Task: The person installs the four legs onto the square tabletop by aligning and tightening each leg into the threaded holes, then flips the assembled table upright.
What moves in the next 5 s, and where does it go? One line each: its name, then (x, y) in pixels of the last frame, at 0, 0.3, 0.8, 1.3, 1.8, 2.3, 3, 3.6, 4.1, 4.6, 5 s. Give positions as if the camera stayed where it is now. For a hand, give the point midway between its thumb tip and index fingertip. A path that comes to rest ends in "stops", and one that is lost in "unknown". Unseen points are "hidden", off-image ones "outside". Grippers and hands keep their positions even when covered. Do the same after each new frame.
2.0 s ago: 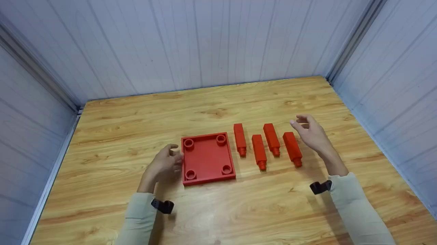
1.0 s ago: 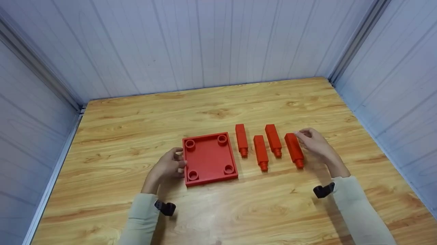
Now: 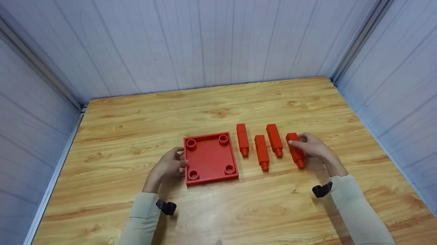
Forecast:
red square table leg: (296, 150) (295, 150) (296, 148) (291, 142) (283, 138) (273, 136) (256, 134) (240, 134) (226, 133) (216, 132) (208, 133)
right hand: (291, 138) (291, 141) (295, 138) (289, 133) (281, 128) (272, 124) (255, 122) (239, 122) (226, 122) (215, 123) (207, 125)

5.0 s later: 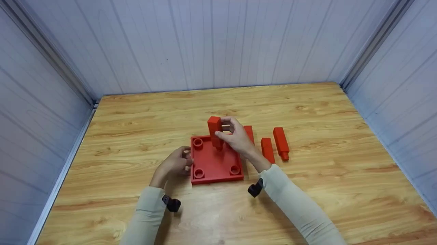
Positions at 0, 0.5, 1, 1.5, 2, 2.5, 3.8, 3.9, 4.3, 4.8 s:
red square table leg: (216, 133) (208, 130) (201, 128) (198, 129) (196, 132) stops
right hand: (215, 125) (207, 123) (201, 123) (198, 123) (196, 126) (195, 127) (190, 119) (191, 119) (192, 123) (193, 124)

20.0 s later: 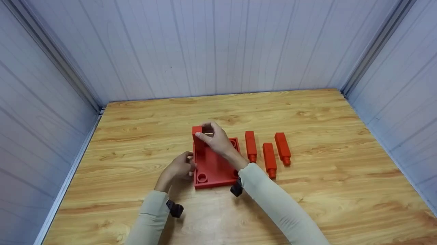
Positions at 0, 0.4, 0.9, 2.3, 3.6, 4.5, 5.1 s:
right hand: (197, 129) (197, 129) (195, 129) (196, 129) (198, 128) (224, 121) (240, 119)

